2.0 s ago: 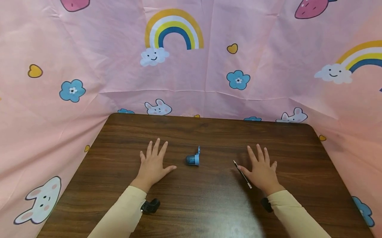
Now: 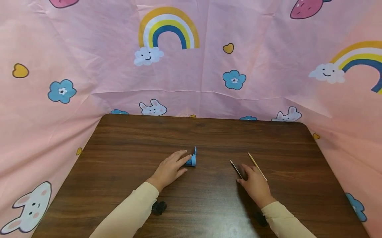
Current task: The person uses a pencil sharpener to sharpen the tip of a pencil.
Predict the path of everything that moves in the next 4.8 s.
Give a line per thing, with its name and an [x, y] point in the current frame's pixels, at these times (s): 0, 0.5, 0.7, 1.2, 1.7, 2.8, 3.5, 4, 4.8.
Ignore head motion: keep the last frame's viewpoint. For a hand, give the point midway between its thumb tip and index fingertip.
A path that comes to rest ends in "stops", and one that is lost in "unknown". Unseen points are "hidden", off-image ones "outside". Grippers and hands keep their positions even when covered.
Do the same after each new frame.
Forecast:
black and white pencil: [239, 174] [239, 173] [239, 173] [239, 172] [240, 170] [240, 165] [238, 161] [232, 160] [221, 160]
right hand: [234, 172] [233, 173] [234, 175] [234, 174] [235, 172] [235, 166] [232, 163] [227, 162] [216, 160]

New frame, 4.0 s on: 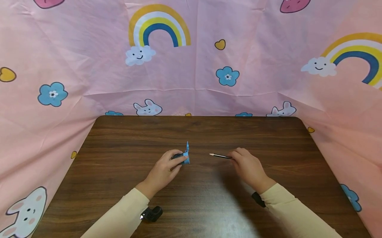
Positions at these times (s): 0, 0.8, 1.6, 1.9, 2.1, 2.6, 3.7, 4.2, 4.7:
black and white pencil: [227, 157] [215, 158] [209, 159] [208, 159] [207, 160] [204, 161] [201, 159] [202, 161] [203, 163]
right hand: [223, 159] [212, 158] [206, 158] [205, 159] [205, 159] [201, 161] [199, 160] [200, 160] [201, 164]

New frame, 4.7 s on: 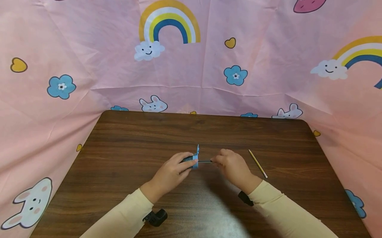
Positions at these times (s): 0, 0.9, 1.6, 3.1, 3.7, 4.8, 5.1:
left hand: [188, 165] [188, 162] [189, 167] [189, 167] [189, 168] [189, 169] [190, 174]
right hand: [207, 163] [204, 157] [206, 166] [205, 164] [203, 167] [204, 169] [205, 172]

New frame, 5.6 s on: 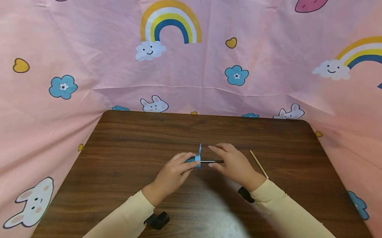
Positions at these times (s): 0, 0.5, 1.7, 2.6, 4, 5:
right hand: [203, 157] [206, 156] [201, 163] [202, 166] [201, 159] [204, 169]

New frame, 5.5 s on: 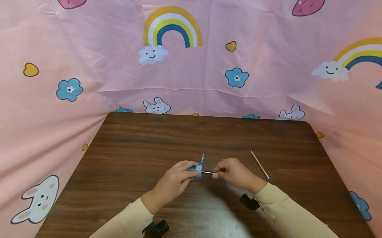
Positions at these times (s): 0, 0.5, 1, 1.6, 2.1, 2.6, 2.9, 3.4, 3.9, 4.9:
blue pencil sharpener: [196, 171] [198, 172] [195, 162] [194, 159] [197, 163] [200, 165] [201, 164] [199, 161] [200, 161] [205, 168]
black and white pencil: [211, 173] [213, 174] [210, 163] [210, 157] [212, 164] [215, 169] [216, 168] [214, 162] [216, 162] [219, 171]
left hand: [191, 175] [192, 176] [190, 167] [189, 161] [192, 165] [194, 169] [196, 169] [194, 164] [195, 164] [199, 172]
right hand: [207, 177] [207, 178] [204, 159] [208, 158] [209, 165] [209, 172] [210, 171] [208, 161] [211, 161] [212, 174]

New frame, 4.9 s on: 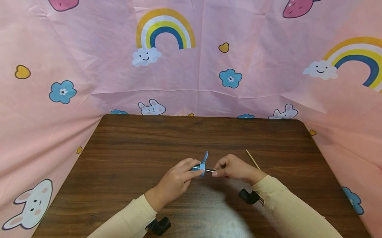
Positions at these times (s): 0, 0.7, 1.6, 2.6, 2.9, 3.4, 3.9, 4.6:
blue pencil sharpener: [199, 169] [195, 164] [199, 166] [193, 159] [194, 161] [198, 166] [192, 159] [192, 161]
black and white pencil: [214, 171] [210, 164] [213, 170] [208, 159] [209, 162] [212, 170] [208, 159] [207, 162]
left hand: [193, 173] [190, 166] [192, 170] [188, 161] [190, 163] [191, 170] [188, 162] [187, 164]
right hand: [207, 175] [205, 162] [204, 173] [204, 158] [207, 159] [204, 173] [202, 156] [203, 163]

